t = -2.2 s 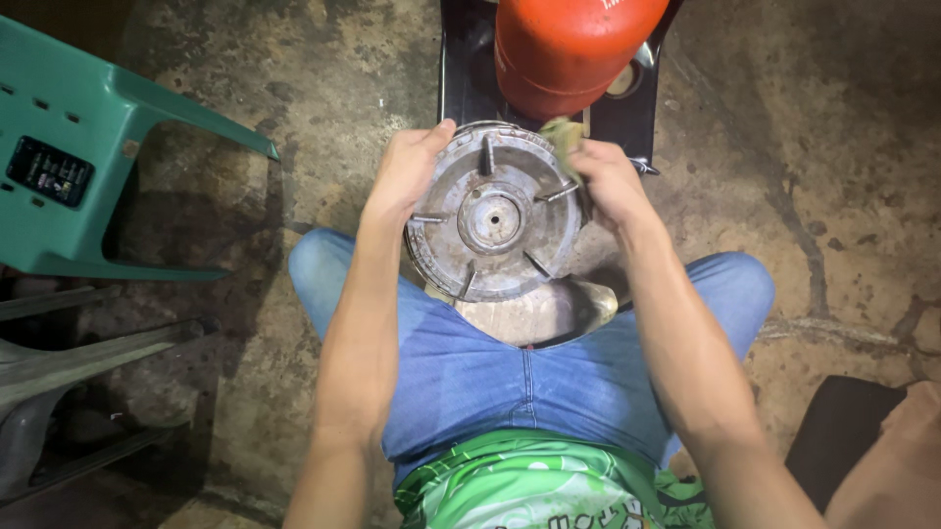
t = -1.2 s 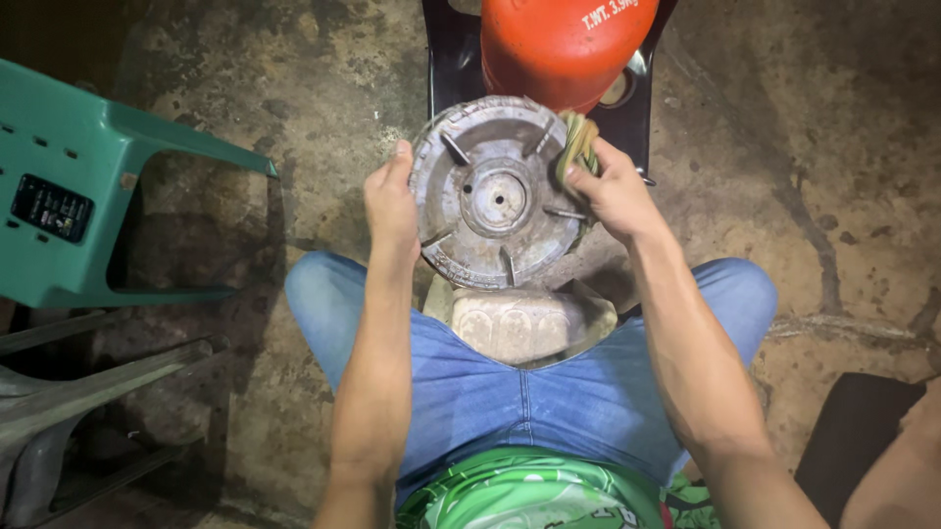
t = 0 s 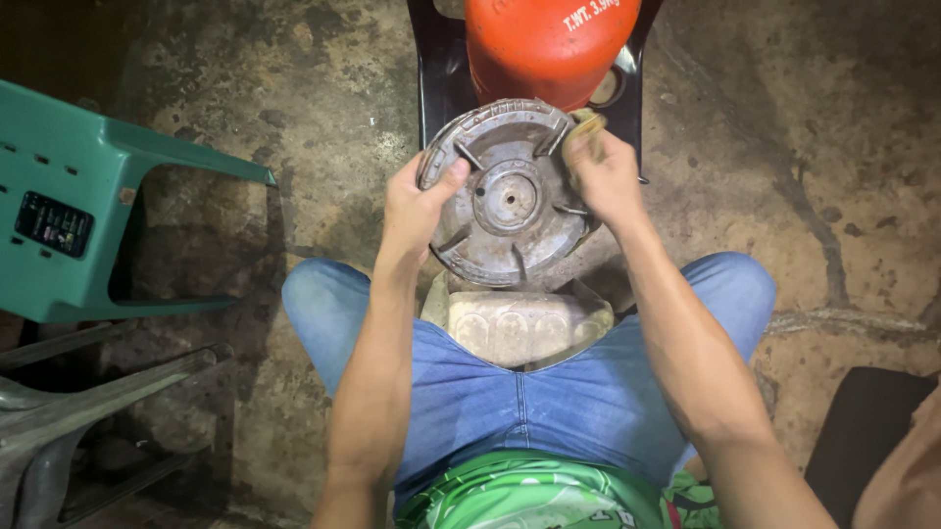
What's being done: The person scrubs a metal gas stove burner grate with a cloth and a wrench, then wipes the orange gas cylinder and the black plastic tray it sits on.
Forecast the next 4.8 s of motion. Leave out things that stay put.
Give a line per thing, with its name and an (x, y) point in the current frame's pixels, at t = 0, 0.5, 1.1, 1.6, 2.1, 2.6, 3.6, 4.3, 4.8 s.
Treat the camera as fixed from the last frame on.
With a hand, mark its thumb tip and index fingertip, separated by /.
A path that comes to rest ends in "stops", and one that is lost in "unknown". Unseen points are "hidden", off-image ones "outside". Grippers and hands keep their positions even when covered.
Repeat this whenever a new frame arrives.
round metal gas stove burner: (507, 194) (475, 141) (489, 146) (489, 146) (507, 161) (507, 167) (507, 162) (505, 160) (515, 152)
green and yellow striped cloth: (584, 135) (606, 157) (549, 157) (530, 178) (558, 168) (561, 174) (534, 206) (526, 216) (493, 167)
left hand: (458, 165)/(455, 161) (403, 163)/(403, 154) (425, 157)/(429, 161) (434, 156)/(436, 176) (449, 162)/(445, 188) (451, 164)/(449, 183) (460, 158)/(456, 177) (456, 160)/(453, 177) (456, 160)/(467, 163)
right hand: (572, 136)/(568, 152) (541, 192)/(547, 164) (514, 185)/(512, 168) (505, 223)/(493, 196) (518, 207)/(519, 189) (523, 211)/(523, 194) (473, 259)/(470, 216) (499, 245)/(485, 221) (489, 161)/(489, 148)

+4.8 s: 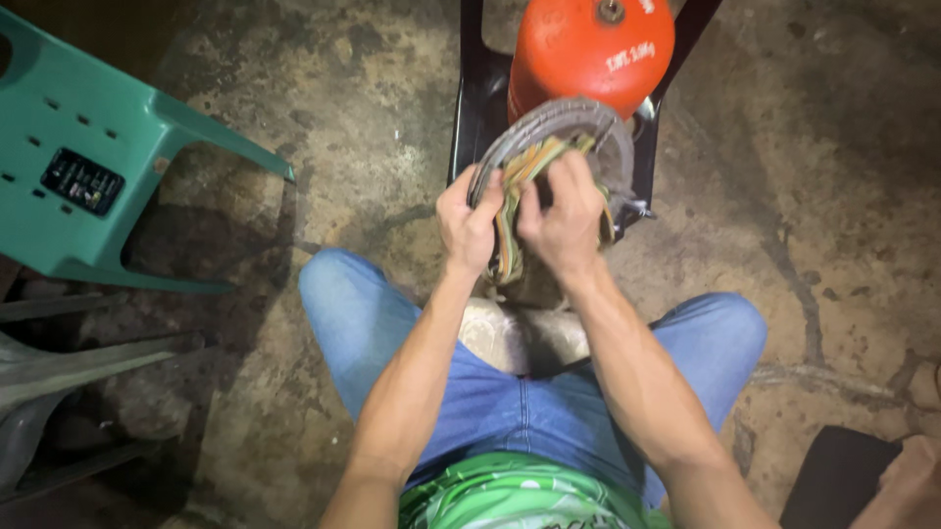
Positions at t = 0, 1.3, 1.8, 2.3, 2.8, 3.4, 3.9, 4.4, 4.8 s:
round metal gas stove burner: (553, 173) (519, 109) (517, 112) (541, 127) (511, 161) (463, 167) (389, 156) (385, 165) (430, 169)
green and yellow striped cloth: hidden hidden (591, 163) (606, 202) (614, 240) (681, 252) (612, 161) (488, 137) (510, 188)
left hand: (499, 173)/(505, 177) (419, 165)/(433, 144) (424, 162)/(436, 141) (443, 156)/(475, 159) (460, 163)/(474, 150) (393, 177)/(412, 156) (327, 181)/(337, 153) (320, 195)/(336, 169) (359, 198)/(378, 174)
right hand: (529, 178)/(532, 166) (554, 176)/(544, 183) (554, 174)/(540, 180) (546, 204)/(558, 186) (516, 273)/(515, 251) (660, 214)/(647, 214) (576, 118)/(563, 87) (511, 200)/(510, 180) (614, 216)/(616, 201)

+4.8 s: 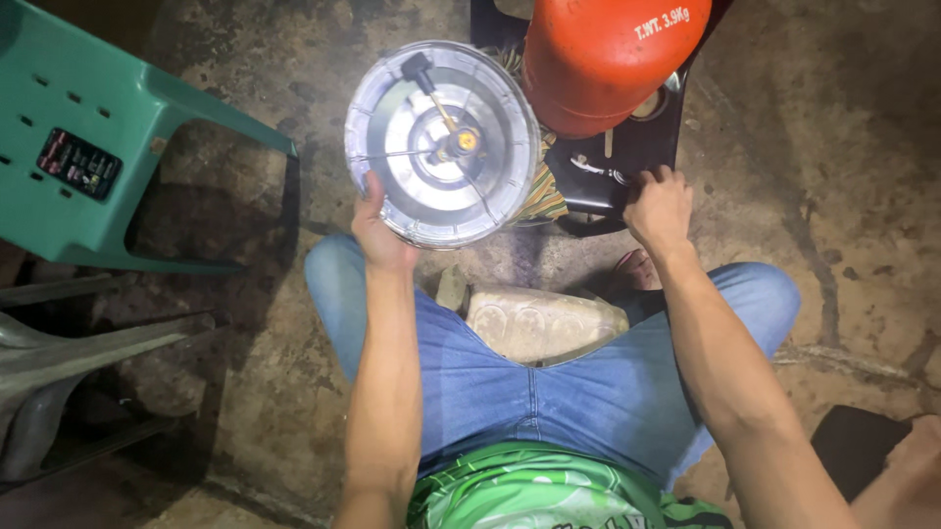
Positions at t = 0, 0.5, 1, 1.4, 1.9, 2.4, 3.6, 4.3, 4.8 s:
round metal gas stove burner: (443, 144) (457, 146) (473, 160) (482, 159) (486, 155) (489, 158) (478, 162) stops
metal wrench with black grip: (615, 175) (609, 153) (559, 191) (570, 174) (568, 178) (564, 195) (519, 189) (509, 213) (511, 218)
left hand: (368, 176)/(388, 150) (398, 157)/(410, 141) (426, 160)/(431, 158) (456, 166)/(436, 155) (458, 165)/(443, 154) (462, 169)/(445, 152) (447, 167)/(437, 156) stops
right hand: (636, 192)/(638, 176) (618, 174)/(619, 175) (566, 201)/(571, 196) (581, 184)/(588, 185) (581, 191)/(580, 190) (582, 197)/(577, 189) (521, 202)/(532, 205) (514, 230)/(525, 240) (517, 240)/(529, 241)

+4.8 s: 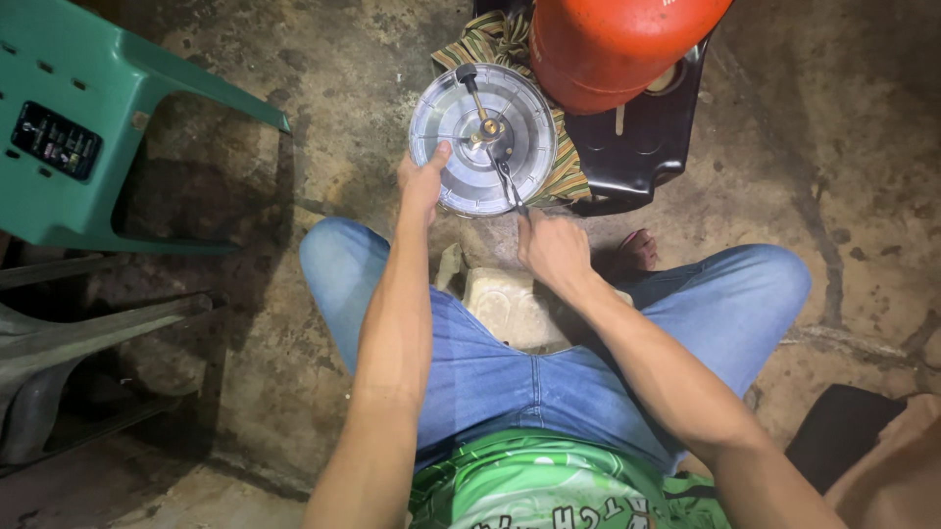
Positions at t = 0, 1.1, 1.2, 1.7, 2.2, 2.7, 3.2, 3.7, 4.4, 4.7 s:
round metal gas stove burner: (482, 140) (484, 142) (483, 143) (487, 140) (486, 140) (486, 106) (469, 104) (479, 108) stops
metal wrench with black grip: (515, 197) (532, 204) (537, 174) (549, 180) (547, 182) (584, 144) (565, 140) (555, 160) stops
left hand: (447, 146)/(438, 136) (447, 149)/(437, 138) (448, 149)/(438, 137) (451, 147)/(438, 136) (451, 148)/(438, 137) (444, 103)/(440, 102) (433, 91)/(424, 97) (453, 93)/(430, 95) stops
right hand: (522, 220)/(534, 221) (534, 217)/(550, 226) (538, 177)/(551, 190) (554, 185)/(565, 200) (551, 190)/(561, 199) (600, 159)/(602, 152) (580, 148)/(577, 145) (571, 173)/(570, 173) stops

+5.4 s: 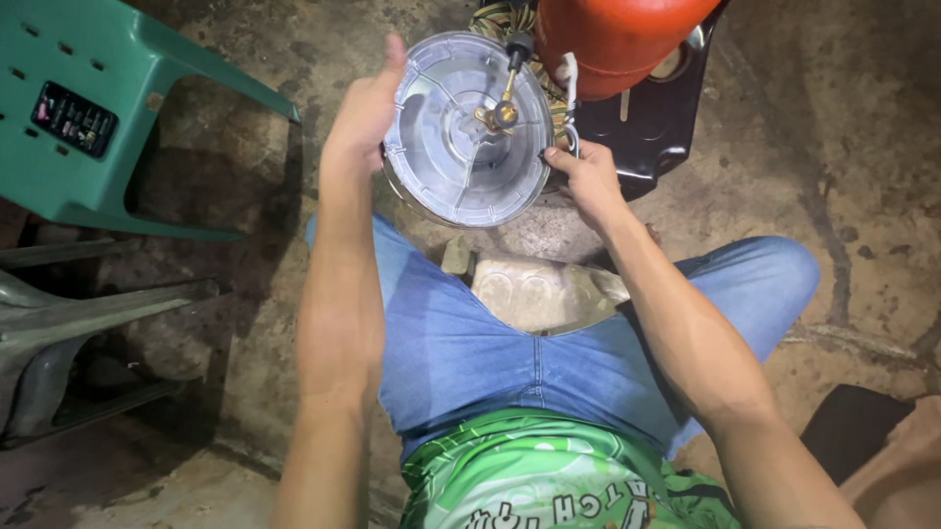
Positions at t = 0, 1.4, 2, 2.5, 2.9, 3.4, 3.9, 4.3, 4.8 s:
round metal gas stove burner: (468, 129) (442, 104) (450, 145) (480, 170) (473, 173) (458, 129) (461, 118) (498, 90) (482, 120)
metal wrench with black grip: (569, 110) (542, 157) (582, 131) (563, 109) (559, 106) (562, 169) (581, 134) (642, 82) (579, 73)
left hand: (392, 43)/(419, 82) (382, 81)/(377, 58) (410, 97)/(412, 76) (447, 112)/(458, 104) (443, 118)/(452, 108) (412, 90)/(412, 66) (414, 86)/(408, 58) (451, 112)/(472, 75) (490, 189)/(518, 167)
right hand: (548, 146)/(545, 156) (554, 155)/(569, 158) (594, 143)/(598, 139) (582, 121)/(582, 109) (580, 115)/(579, 108) (582, 166)/(581, 163) (597, 140)/(599, 133) (635, 97)/(597, 126) (565, 106)/(558, 123)

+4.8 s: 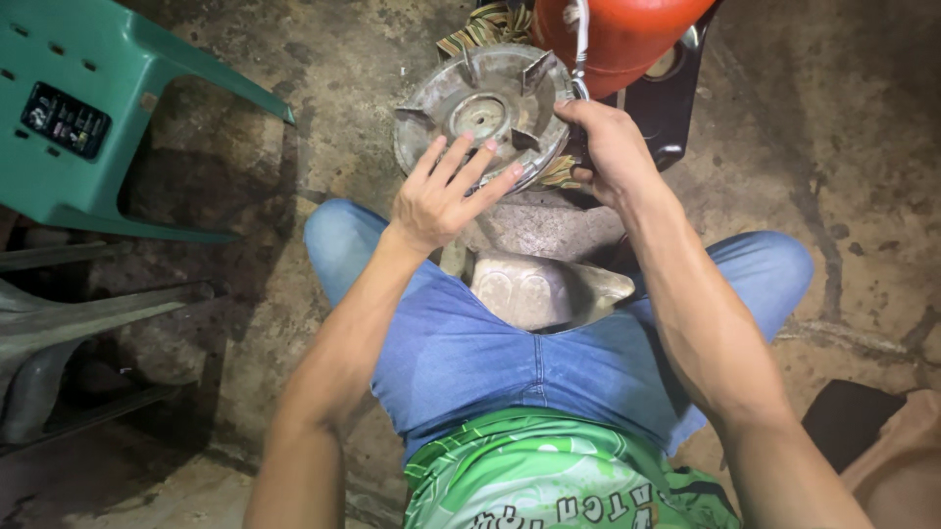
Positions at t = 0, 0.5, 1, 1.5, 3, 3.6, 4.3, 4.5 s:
round metal gas stove burner: (482, 118) (507, 96) (510, 65) (512, 70) (505, 87) (512, 96) stops
metal wrench with black grip: (579, 71) (637, 70) (648, 48) (668, 116) (658, 136) (636, 152) (671, 126) (637, 154)
left hand: (491, 186)/(519, 164) (420, 129)/(387, 82) (428, 91)/(450, 63) (439, 104)/(454, 68) (432, 117)/(447, 82) (438, 125)/(452, 87) (439, 127)/(450, 86) (449, 125)/(462, 95)
right hand: (565, 104)/(558, 120) (604, 85)/(594, 79) (667, 32)/(631, 49) (677, 121)/(673, 144) (668, 144)/(686, 155) (655, 154)/(666, 156) (682, 130)/(696, 141) (656, 156)/(672, 157)

